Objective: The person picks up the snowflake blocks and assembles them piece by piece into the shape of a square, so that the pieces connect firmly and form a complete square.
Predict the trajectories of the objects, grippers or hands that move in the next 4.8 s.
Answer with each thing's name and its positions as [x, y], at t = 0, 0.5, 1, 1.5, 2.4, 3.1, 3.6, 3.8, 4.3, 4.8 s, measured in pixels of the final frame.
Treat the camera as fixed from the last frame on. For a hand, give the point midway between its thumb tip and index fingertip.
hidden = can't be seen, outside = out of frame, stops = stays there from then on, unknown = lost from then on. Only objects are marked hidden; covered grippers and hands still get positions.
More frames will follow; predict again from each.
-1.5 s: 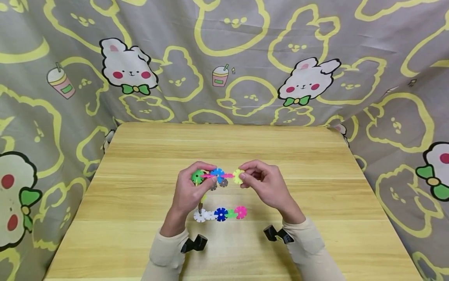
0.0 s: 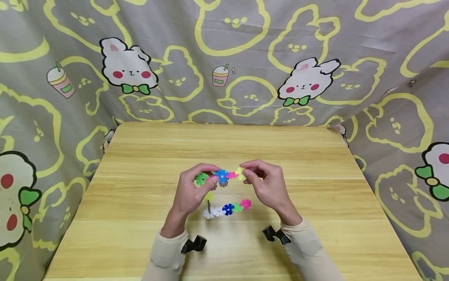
multicolored snowflake block assembly: [214, 197] [216, 202] [218, 191] [216, 189] [217, 193] [219, 193] [221, 194] [221, 195] [223, 199] [226, 201]
yellow snowflake block: [241, 173] [236, 176] [206, 151] [203, 155] [195, 158] [199, 160] [201, 161] [200, 161] [209, 164] [213, 165]
brown snowflake block: [224, 183] [224, 183] [224, 183] [224, 183] [225, 189] [234, 177] [245, 162] [236, 160] [221, 165] [225, 165]
left hand: [219, 175] [230, 181] [204, 160] [202, 164] [193, 157] [196, 159] [198, 161] [197, 159] [208, 162] [212, 169]
right hand: [241, 171] [240, 172] [255, 164] [228, 190] [226, 190] [251, 176] [249, 162] [239, 163] [223, 169] [224, 169]

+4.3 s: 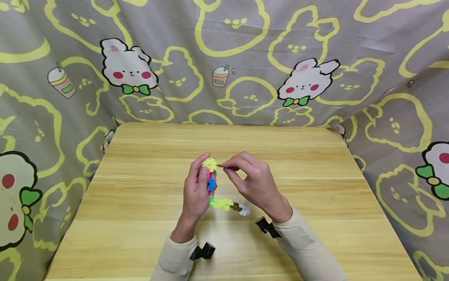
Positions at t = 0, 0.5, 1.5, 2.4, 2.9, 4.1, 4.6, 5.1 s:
yellow snowflake block: [210, 165] [214, 166] [215, 168] [196, 161] [197, 161] [199, 161] stops
brown snowflake block: [222, 165] [225, 166] [224, 170] [208, 161] [209, 162] [211, 162] stops
brown snowflake block: [213, 186] [213, 186] [213, 186] [213, 186] [214, 187] [232, 176] [255, 147] [236, 160]
left hand: [209, 162] [212, 169] [215, 172] [195, 166] [196, 166] [198, 166] stops
right hand: [224, 170] [225, 170] [223, 173] [227, 178] [214, 191] [228, 181] [255, 147] [236, 157]

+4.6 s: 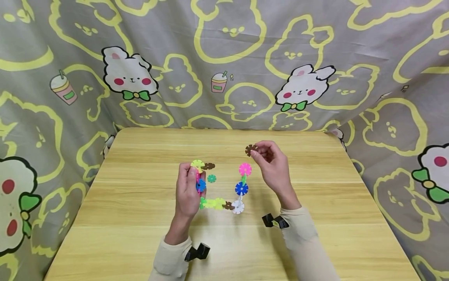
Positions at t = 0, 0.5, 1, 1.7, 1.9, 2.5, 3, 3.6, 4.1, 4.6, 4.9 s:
multicolored snowflake block assembly: [219, 198] [220, 199] [221, 201] [223, 203] [223, 204] [226, 204] [222, 203] stops
yellow snowflake block: [198, 165] [200, 166] [203, 167] [206, 169] [206, 170] [208, 171] [206, 175] [192, 175] stops
brown snowflake block: [208, 166] [210, 166] [214, 168] [217, 170] [216, 171] [219, 172] [216, 174] [201, 171] stops
brown snowflake block: [251, 151] [232, 163] [226, 168] [227, 171] [226, 172] [228, 173] [225, 175] [210, 168] stops
left hand: [196, 170] [198, 170] [201, 171] [208, 172] [207, 175] [210, 174] [218, 175] [204, 170] stops
right hand: [253, 150] [233, 161] [226, 167] [226, 169] [225, 170] [227, 171] [225, 171] [249, 154] [213, 184] stops

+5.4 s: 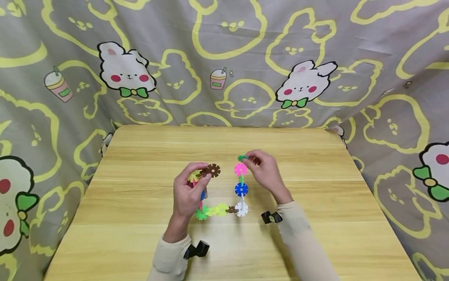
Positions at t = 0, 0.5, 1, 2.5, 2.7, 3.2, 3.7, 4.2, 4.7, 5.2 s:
teal green snowflake block: [243, 158] [235, 166] [231, 172] [230, 176] [229, 176] [230, 175] [227, 172] [228, 173] [231, 174] [232, 175]
left hand: [208, 172] [209, 173] [212, 174] [215, 176] [216, 177] [214, 176] [211, 174] [212, 175] [215, 176] [216, 176]
right hand: [244, 161] [236, 169] [233, 175] [232, 177] [232, 177] [236, 173] [248, 167] [248, 169] [245, 171] [246, 172]

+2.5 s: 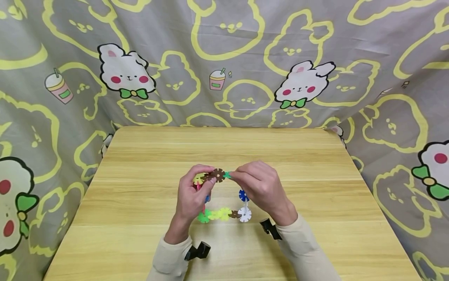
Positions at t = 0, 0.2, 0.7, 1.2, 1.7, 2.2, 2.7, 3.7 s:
right hand: [231, 177] [230, 176] [234, 173] [246, 167] [247, 168] [244, 170] stops

